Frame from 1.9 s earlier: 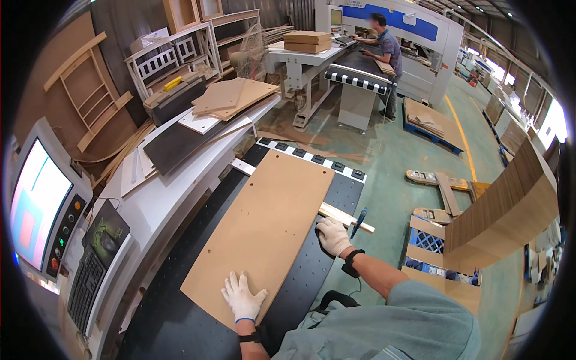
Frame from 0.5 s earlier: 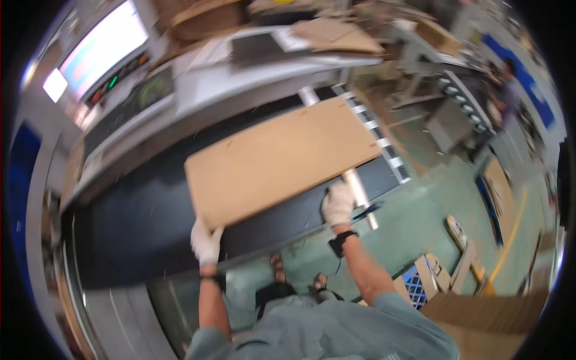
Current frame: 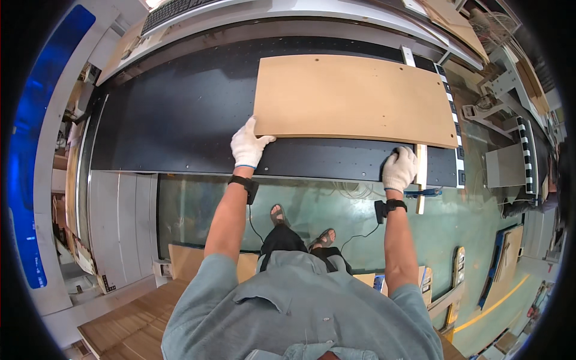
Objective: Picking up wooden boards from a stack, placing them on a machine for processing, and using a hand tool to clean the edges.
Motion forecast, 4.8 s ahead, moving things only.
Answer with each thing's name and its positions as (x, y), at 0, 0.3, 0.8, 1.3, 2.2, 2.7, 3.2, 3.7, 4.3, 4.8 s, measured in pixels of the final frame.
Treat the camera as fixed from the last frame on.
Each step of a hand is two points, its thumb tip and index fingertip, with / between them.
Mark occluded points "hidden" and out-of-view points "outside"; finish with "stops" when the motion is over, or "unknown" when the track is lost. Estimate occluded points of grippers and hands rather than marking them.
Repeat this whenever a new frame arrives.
tan wooden board with drilled holes: hidden hidden hidden (125, 99) (125, 99) (120, 110) (137, 135) (173, 111) (258, 97) (129, 173)
left hand: (271, 137)/(255, 116) (263, 142)/(258, 130) (205, 154)/(200, 153) (209, 141)/(201, 140) (181, 212)/(185, 211) (163, 188)/(168, 186) (162, 198)/(168, 194) (184, 153)/(196, 149) (247, 160)/(251, 168) (165, 348)/(165, 348)
right hand: (396, 153)/(399, 149) (405, 157)/(406, 153) (408, 156)/(410, 152) (409, 152)/(411, 149) (168, 107)/(171, 96) (162, 125)/(168, 121) (180, 189)/(188, 192) (284, 113)/(284, 121) (346, 60)/(350, 54) (141, 283)/(138, 284)

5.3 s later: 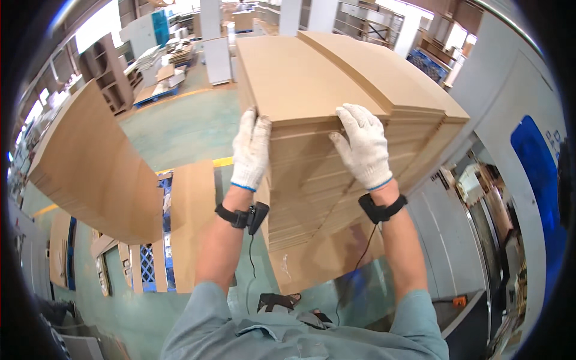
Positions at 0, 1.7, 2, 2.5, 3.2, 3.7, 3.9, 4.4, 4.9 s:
plain tan wooden board: (301, 79) (437, 214) (465, 272) (471, 339) (477, 332) (487, 330) (487, 337) (488, 343) (480, 345)
left hand: (263, 117)/(253, 110) (250, 168)/(274, 153) (325, 216)/(336, 185) (449, 299)/(454, 291) (470, 311)/(467, 314) (464, 315)/(473, 319) (468, 325)/(477, 328) (470, 335)/(477, 337) (478, 330)/(483, 330)
right hand: (339, 135)/(344, 112) (425, 289)/(422, 263) (433, 331)/(435, 310) outside outside (443, 341)/(450, 346) (446, 351)/(453, 356) outside (455, 358)/(463, 357)

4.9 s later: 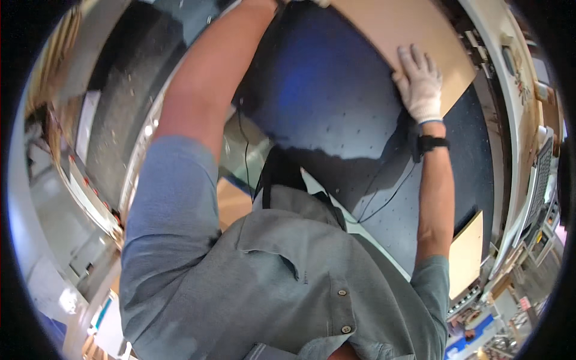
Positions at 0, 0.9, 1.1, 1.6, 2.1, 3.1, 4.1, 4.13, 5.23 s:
tan wooden board with drilled holes: (465, 256) (465, 256) (465, 256) (465, 256) (465, 256) (458, 266) (462, 281) stops
plain tan wooden board: (392, 27) (380, 2) (392, 5) (418, 17) (405, 24) (466, 92) stops
left hand: (324, 3)/outside (328, 10)/outside (327, 11)/outside (319, 7)/outside (312, 12)/outside (453, 211)/(455, 194) (449, 244)/(456, 236) (449, 244)/(456, 235) (428, 258)/(431, 252)
right hand: (399, 72)/(402, 48) (391, 75)/(397, 50) (392, 75)/(399, 51) (383, 73)/(392, 50) (356, 122)/(362, 110) (379, 299)/(379, 295) (422, 316)/(422, 313) (424, 316)/(424, 313) (444, 292)/(448, 291)

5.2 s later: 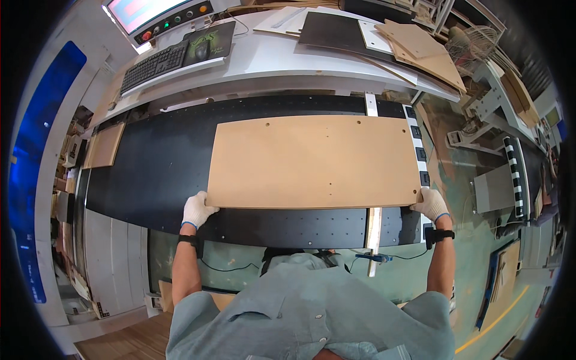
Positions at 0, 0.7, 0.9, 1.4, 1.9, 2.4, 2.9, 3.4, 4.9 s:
tan wooden board with drilled holes: (317, 162) (321, 163) (320, 163) (321, 165) (322, 166) (293, 161) (281, 160) (314, 163) (314, 163)
blue air blow gun: (376, 257) (380, 260) (383, 254) (447, 163) (420, 133) (331, 114) (283, 119) (276, 212) (366, 257)
left hand: (217, 207)/(207, 200) (219, 210)/(210, 202) (218, 211)/(210, 202) (218, 209)/(211, 205) (220, 207)/(214, 202) (227, 207)/(218, 203) (230, 207)/(220, 202) (222, 209)/(216, 202) (223, 210)/(216, 202)
right hand: (412, 208)/(421, 199) (377, 267)/(377, 258) (384, 261)/(385, 254) (440, 179)/(443, 173) (424, 146)/(433, 145) (343, 124)/(352, 121) (295, 122)/(303, 119) (309, 226)/(313, 221) (365, 267)/(367, 258)

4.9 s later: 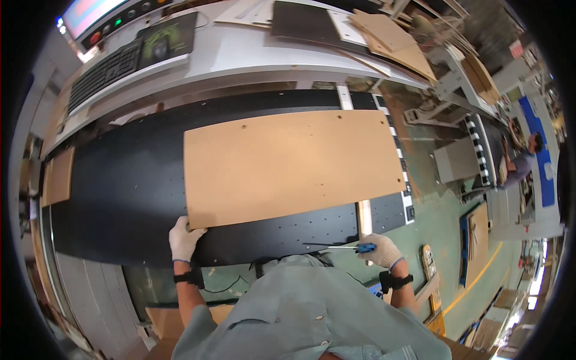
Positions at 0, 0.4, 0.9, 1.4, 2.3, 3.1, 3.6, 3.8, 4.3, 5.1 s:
tan wooden board with drilled holes: (297, 165) (293, 162) (289, 163) (289, 160) (283, 168) stops
left hand: (204, 229)/(194, 221) (206, 229)/(194, 223) (207, 224)/(193, 223) (207, 217)/(193, 214) (181, 230)/(172, 229) (186, 235)/(180, 231) (111, 236)/(106, 234) stops
right hand: (361, 258)/(361, 248) (401, 236)/(399, 228) (396, 191)/(402, 182) (401, 187)/(402, 182) (347, 328)/(330, 320) (242, 236)/(244, 224) (261, 225)/(264, 218) stops

